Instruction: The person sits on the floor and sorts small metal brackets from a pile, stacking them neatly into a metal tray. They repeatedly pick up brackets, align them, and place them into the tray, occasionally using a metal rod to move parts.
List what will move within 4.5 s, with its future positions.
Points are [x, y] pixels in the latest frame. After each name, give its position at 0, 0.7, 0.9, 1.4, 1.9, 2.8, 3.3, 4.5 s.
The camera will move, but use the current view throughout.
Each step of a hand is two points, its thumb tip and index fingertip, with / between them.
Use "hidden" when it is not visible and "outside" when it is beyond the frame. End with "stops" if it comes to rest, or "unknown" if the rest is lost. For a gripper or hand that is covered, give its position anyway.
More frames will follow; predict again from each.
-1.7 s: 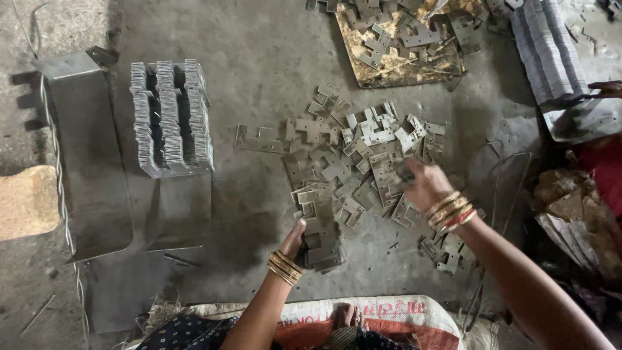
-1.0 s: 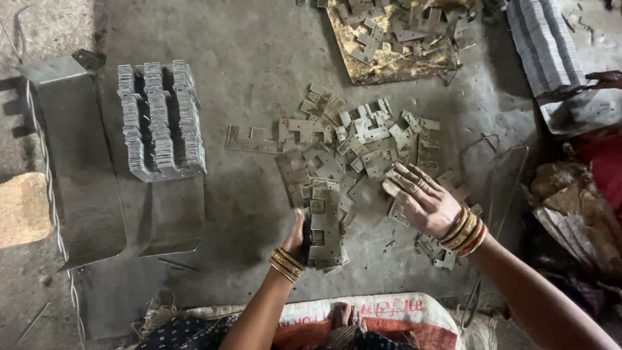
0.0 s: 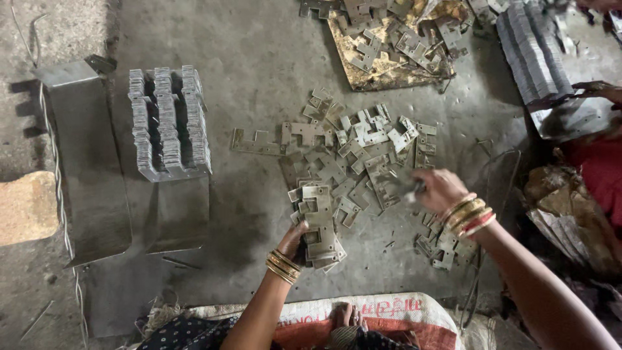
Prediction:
stack of E-shaped metal plates: [318, 226] [309, 226] [308, 229] [288, 228] [275, 235] [270, 231] [267, 233] [287, 242]
left hand: [304, 223]/[321, 217] [292, 224]/[305, 214] [279, 219]/[306, 215] [265, 229]/[289, 217] [254, 232]/[273, 225] [246, 231]/[264, 222] [242, 233]/[264, 224] [288, 259]/[274, 228]
right hand: [410, 194]/[409, 179] [388, 200]/[393, 187] [362, 210]/[354, 191] [356, 171]/[362, 152] [327, 161]/[331, 149] [299, 207]/[283, 202] [278, 200]/[292, 174] [303, 255]/[303, 214]

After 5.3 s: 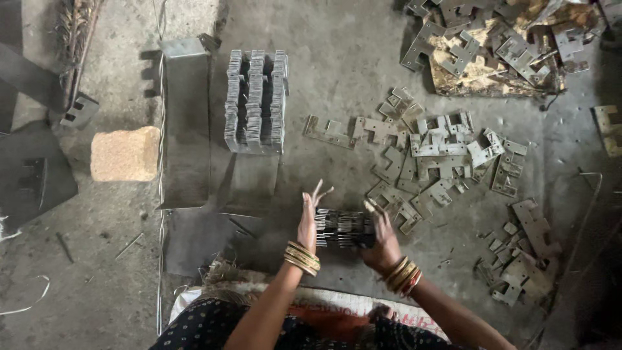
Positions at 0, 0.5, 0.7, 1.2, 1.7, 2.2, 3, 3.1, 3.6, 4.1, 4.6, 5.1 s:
stack of E-shaped metal plates: [343, 228] [346, 216] [349, 220] [363, 221] [287, 177] [264, 153] hidden hidden hidden hidden hidden hidden
grey E-shaped metal plate: [329, 132] [329, 132] [329, 132] [329, 132] [329, 132] [329, 132] [331, 168] [342, 176] hidden hidden hidden hidden
left hand: [298, 193]/[317, 178] [311, 205]/[317, 185] [331, 205]/[334, 186] [346, 230]/[357, 201] [290, 198]/[281, 159] [278, 179]/[278, 121] [339, 179]/[332, 162] [344, 187]/[337, 175] [365, 194]/[357, 181] [364, 193]/[361, 181] [373, 202]/[365, 187] [372, 196]/[361, 187]
right hand: [351, 241]/[368, 198] [359, 235]/[374, 194] [360, 237]/[377, 200] [372, 248]/[394, 214] [380, 252]/[388, 228] [388, 247]/[388, 226] [402, 215]/[411, 202] [409, 211]/[413, 202] [449, 151]/[439, 125] [433, 181]/[424, 164] [466, 191]/[450, 173] [456, 172]/[451, 147]

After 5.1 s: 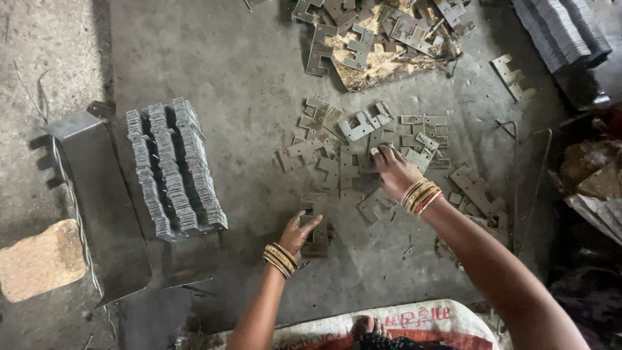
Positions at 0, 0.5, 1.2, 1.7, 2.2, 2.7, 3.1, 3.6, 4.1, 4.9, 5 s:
shiny E-shaped metal plate: [365, 122] [365, 122] [365, 122] [365, 122] [365, 122] [365, 122] [365, 122] [358, 122] [364, 128] [340, 172] hidden
left hand: [318, 219]/[308, 210] [303, 208]/[315, 211] [322, 224]/[314, 212] [316, 219]/[317, 214] [308, 209]/[316, 211] [315, 220]/[318, 213] [300, 212]/[313, 213] [316, 220]/[315, 211] stops
right hand: [387, 172]/[375, 150] [373, 193]/[369, 170] [405, 173]/[426, 158] [369, 217]/[365, 193] [397, 204]/[382, 192] [339, 180]/[360, 157] [333, 195]/[342, 191] [373, 127]/[355, 108] [365, 178]/[360, 168] [351, 179]/[347, 163] [353, 175]/[363, 162]

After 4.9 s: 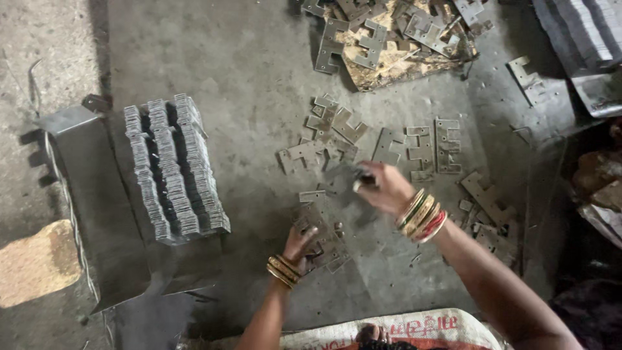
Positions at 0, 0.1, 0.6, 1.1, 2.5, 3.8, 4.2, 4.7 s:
right hand: [358, 186]/[354, 168] [359, 181]/[368, 167] [377, 176]/[379, 168] [432, 146]/[457, 144] [374, 203]/[380, 182] [356, 171]/[361, 150] [321, 164]/[310, 143] [351, 186]/[325, 172]

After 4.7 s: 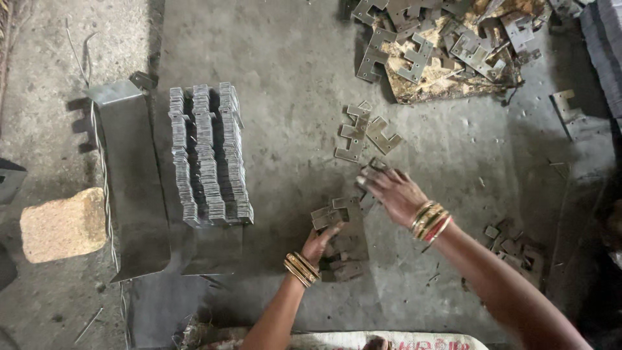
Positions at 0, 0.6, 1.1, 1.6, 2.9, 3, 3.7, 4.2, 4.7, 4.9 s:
second stack of E-shaped metal plates: [342, 241] [340, 238] [336, 241] [334, 240] [339, 237] [337, 239] [335, 237] [391, 247] [371, 234] [373, 232]
left hand: [336, 225]/[338, 215] [333, 224]/[338, 221] [334, 231]/[337, 220] [334, 229]/[337, 221] [333, 226]/[333, 215] [333, 228]/[335, 216] [324, 219]/[338, 222] [361, 244]/[372, 223] [357, 219]/[337, 200] [348, 225]/[336, 208]
right hand: [387, 195]/[362, 177] [363, 230]/[375, 218] [364, 155]/[375, 147] [372, 156]/[378, 133] [380, 220]/[385, 185] [378, 209]/[390, 184] [373, 245]/[357, 227] [390, 272]/[420, 222] [384, 253]/[398, 213] [386, 255]/[406, 216]

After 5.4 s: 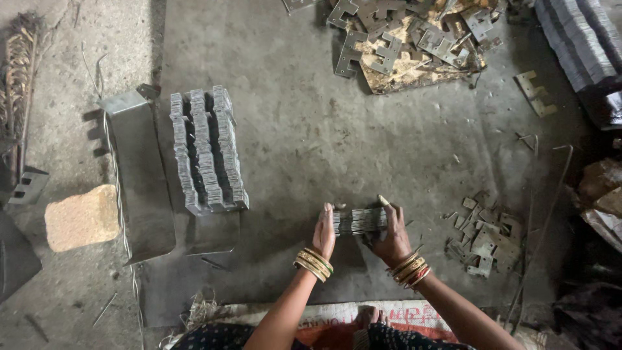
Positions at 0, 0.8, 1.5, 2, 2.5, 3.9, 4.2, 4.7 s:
second stack of E-shaped metal plates: [359, 221] [334, 237] [192, 223] [204, 200] [213, 196] hidden hidden hidden
left hand: [330, 211]/[330, 203] [186, 236]/[171, 216] [168, 245]/[145, 225] [174, 198]/[168, 186] [187, 192]/[198, 181] [171, 97]/[183, 93] [174, 121]/[163, 104] [185, 166]/[161, 129]
right hand: [363, 234]/[381, 196] [347, 251]/[345, 209] [209, 236]/[198, 206] [203, 213]/[214, 167] [202, 221]/[217, 168] [212, 107]/[234, 86] [225, 122]/[240, 100] [204, 182]/[224, 132]

